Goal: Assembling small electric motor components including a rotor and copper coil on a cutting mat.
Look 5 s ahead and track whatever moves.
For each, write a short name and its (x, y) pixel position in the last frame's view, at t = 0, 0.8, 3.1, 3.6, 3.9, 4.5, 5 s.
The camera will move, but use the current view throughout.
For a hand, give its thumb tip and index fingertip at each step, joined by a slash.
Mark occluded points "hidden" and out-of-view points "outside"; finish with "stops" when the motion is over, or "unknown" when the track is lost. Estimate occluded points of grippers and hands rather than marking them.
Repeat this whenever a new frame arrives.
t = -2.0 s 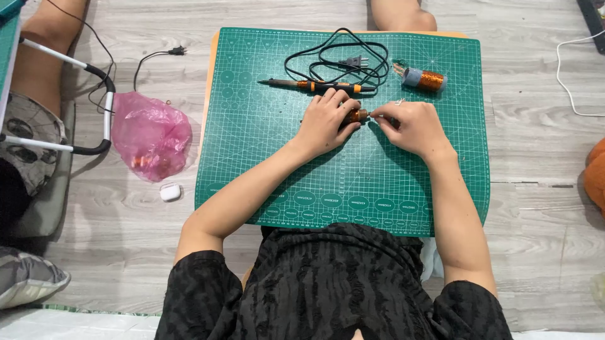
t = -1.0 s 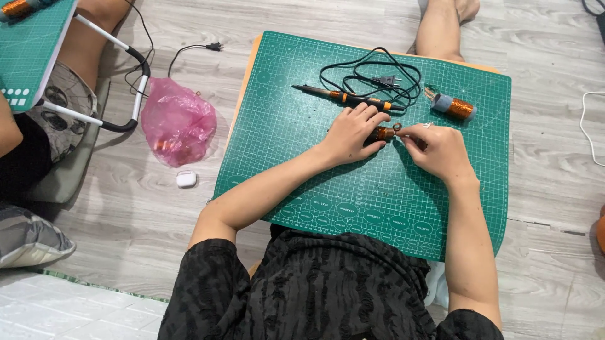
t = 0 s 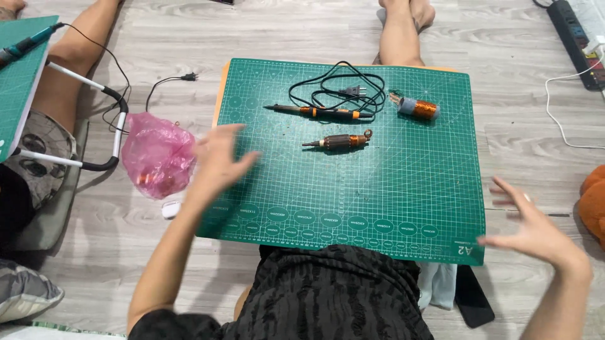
left hand: (258, 154)/(244, 127) (203, 247)/(199, 260) (263, 255)/(256, 234) (261, 252)/(254, 234) (260, 250)/(253, 236) (248, 247)/(242, 240) (142, 214)/(151, 211)
right hand: (477, 246)/(495, 176) (504, 266)/(491, 263) unknown

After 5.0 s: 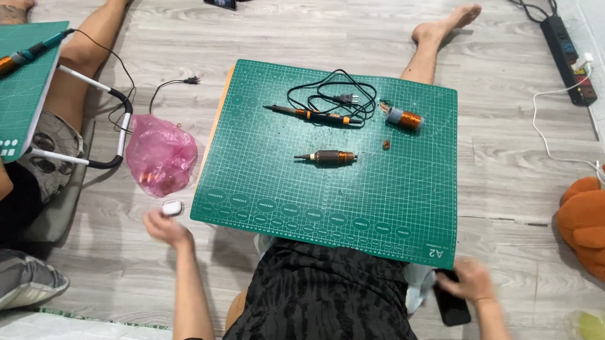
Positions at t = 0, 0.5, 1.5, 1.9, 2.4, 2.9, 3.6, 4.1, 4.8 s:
motor rotor with copper windings: (329, 157) (329, 157) (340, 153) stops
small tangle of copper wire: (387, 144) hidden hidden (365, 149) (366, 149) (375, 154) (483, 163) (483, 163) hidden
left hand: (156, 214)/(164, 212) (225, 189)/(213, 177) (346, 165)/(352, 140) (346, 163)/(353, 147) (346, 163)/(352, 149) (345, 165)/(351, 146) stops
right hand: (445, 275)/(447, 261) (362, 190)/(363, 159) (352, 166)/(355, 145) (360, 161)/(357, 142) (357, 161)/(356, 144) (370, 158)/(370, 127) (546, 165)/(560, 156) (519, 158)/(536, 138) (411, 139)/(408, 139)

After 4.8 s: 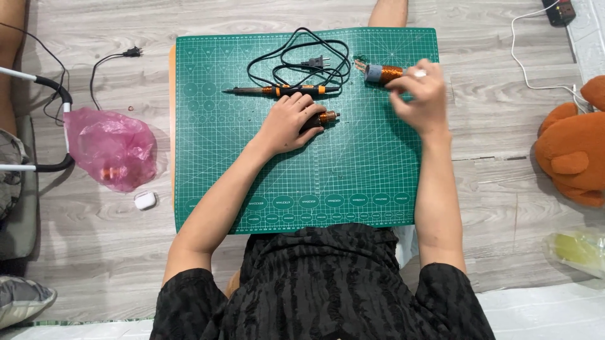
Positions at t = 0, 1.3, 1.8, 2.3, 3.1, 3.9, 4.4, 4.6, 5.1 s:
motor rotor with copper windings: (317, 120) (318, 120) (308, 103) (313, 105) (314, 104) (296, 93) (289, 90) (301, 97) (315, 109)
left hand: (321, 127)/(323, 108) (324, 128)/(325, 109) (317, 108)/(317, 92) (319, 110)/(319, 96) (319, 108)/(322, 93) (301, 95)/(296, 84) (295, 94)/(287, 80) (306, 101)/(302, 86) (318, 109)/(322, 100)
right hand: (395, 88)/(391, 87) (338, 119)/(336, 107) (361, 106)/(346, 93) (337, 124)/(346, 75) (361, 97)/(356, 97) (419, 76)/(411, 74) (480, 79)/(474, 76) (465, 80)/(461, 64) (339, 116)/(336, 102)

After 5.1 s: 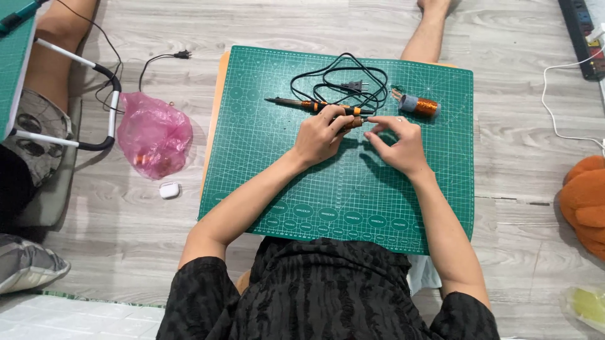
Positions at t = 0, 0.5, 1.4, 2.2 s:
motor rotor with copper windings: (345, 125) (344, 124) (343, 123) (355, 142)
left hand: (348, 125)/(353, 118) (346, 125)/(350, 117) (347, 126)/(351, 113) (360, 143)/(366, 136)
right hand: (367, 134)/(367, 121) (359, 141)/(344, 137) (359, 140)/(345, 135) (375, 132)/(367, 123)

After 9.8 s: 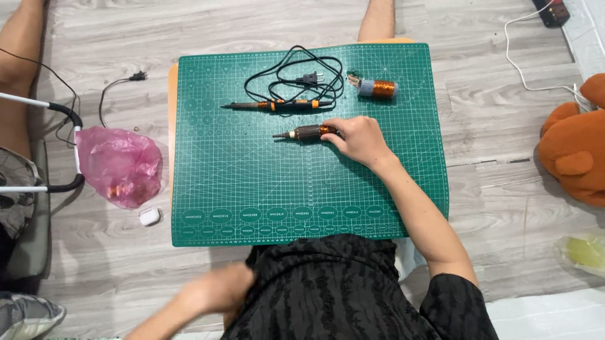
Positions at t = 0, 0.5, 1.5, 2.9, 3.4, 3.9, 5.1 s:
motor rotor with copper windings: (309, 133) (312, 130) (314, 131) (332, 142) (316, 125) (331, 145) (323, 134)
left hand: (239, 286)/(240, 289) (317, 143)/(319, 120) (323, 136)/(321, 119) (334, 150)/(336, 127) (325, 133)/(323, 115) (333, 151)/(334, 137) (332, 140)/(329, 125)
right hand: (325, 135)/(326, 122) (326, 134)/(324, 124) (327, 123)/(320, 122) (340, 122)/(340, 123) (336, 132)/(334, 138) (342, 126)/(338, 128) (339, 129)/(335, 131)

